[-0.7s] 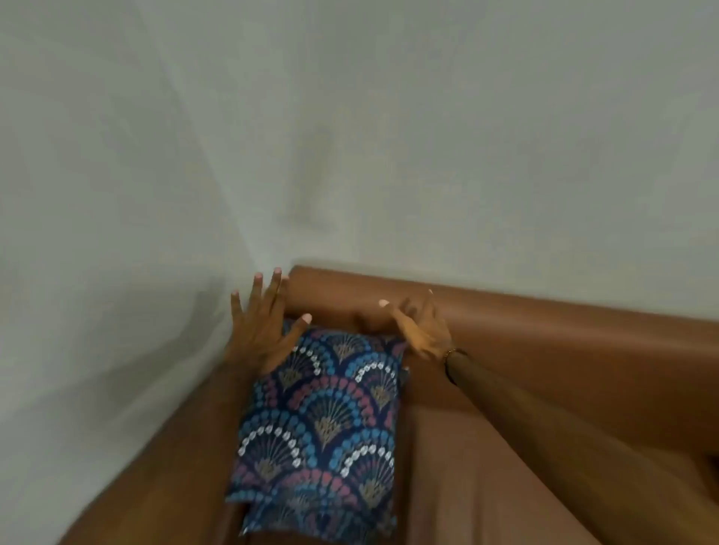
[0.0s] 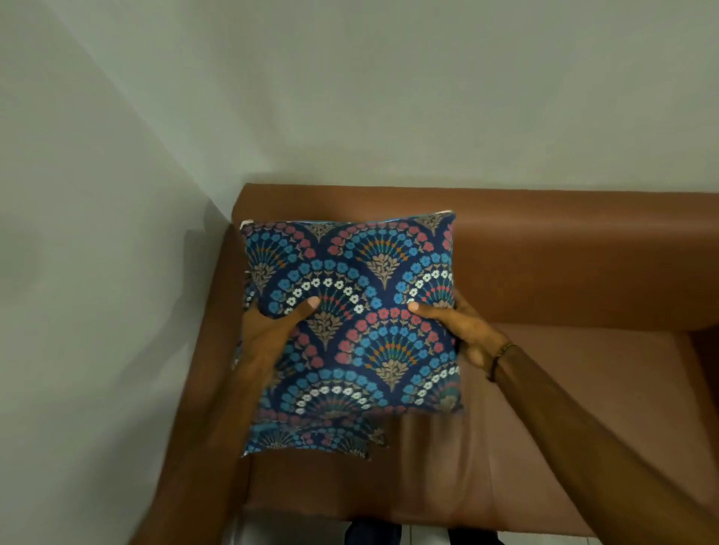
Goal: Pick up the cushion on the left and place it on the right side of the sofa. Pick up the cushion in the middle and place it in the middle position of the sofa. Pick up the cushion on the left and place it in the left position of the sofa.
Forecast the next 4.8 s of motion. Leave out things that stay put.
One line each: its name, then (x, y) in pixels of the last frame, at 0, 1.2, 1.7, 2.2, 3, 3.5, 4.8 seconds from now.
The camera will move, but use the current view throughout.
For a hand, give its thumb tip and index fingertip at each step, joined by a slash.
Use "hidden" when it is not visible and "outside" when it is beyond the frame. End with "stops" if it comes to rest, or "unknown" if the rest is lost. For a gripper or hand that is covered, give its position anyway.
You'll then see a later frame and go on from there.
blue fan-patterned cushion: (351, 315) (646, 308) (680, 325) stops
blue fan-patterned cushion: (315, 430) (315, 430) (315, 430) (315, 360) (447, 315) (488, 316) (528, 317)
blue fan-patterned cushion: hidden hidden (280, 379) (280, 379) (280, 379) (280, 379) (327, 300)
left hand: (326, 303)/(292, 286) (679, 348)/(634, 311) unknown
right hand: (420, 313)/(429, 290) outside unknown

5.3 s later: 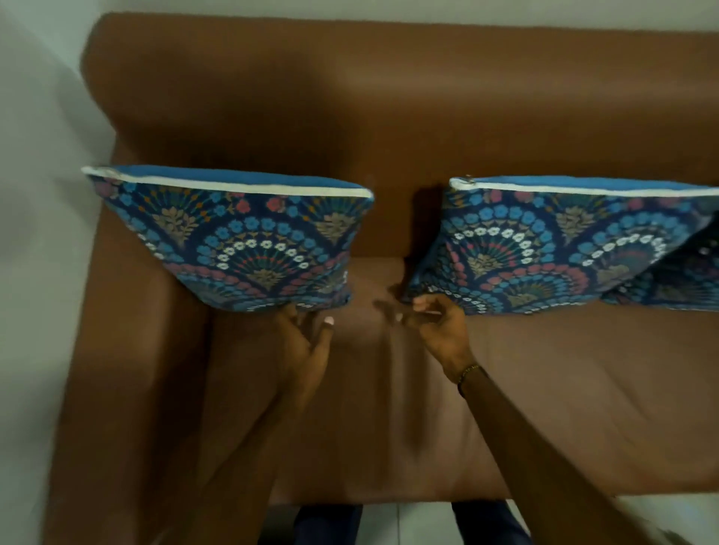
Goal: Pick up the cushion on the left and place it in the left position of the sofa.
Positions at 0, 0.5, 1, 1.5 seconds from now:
blue fan-patterned cushion: (550, 245) (501, 242) (528, 245) (556, 236)
left hand: (334, 320)/(298, 305) (502, 284)/(442, 228) (508, 274)/(453, 244) (694, 306)/(658, 275)
right hand: (415, 328)/(416, 306) (598, 288)/(638, 246) (600, 285)/(635, 246) outside

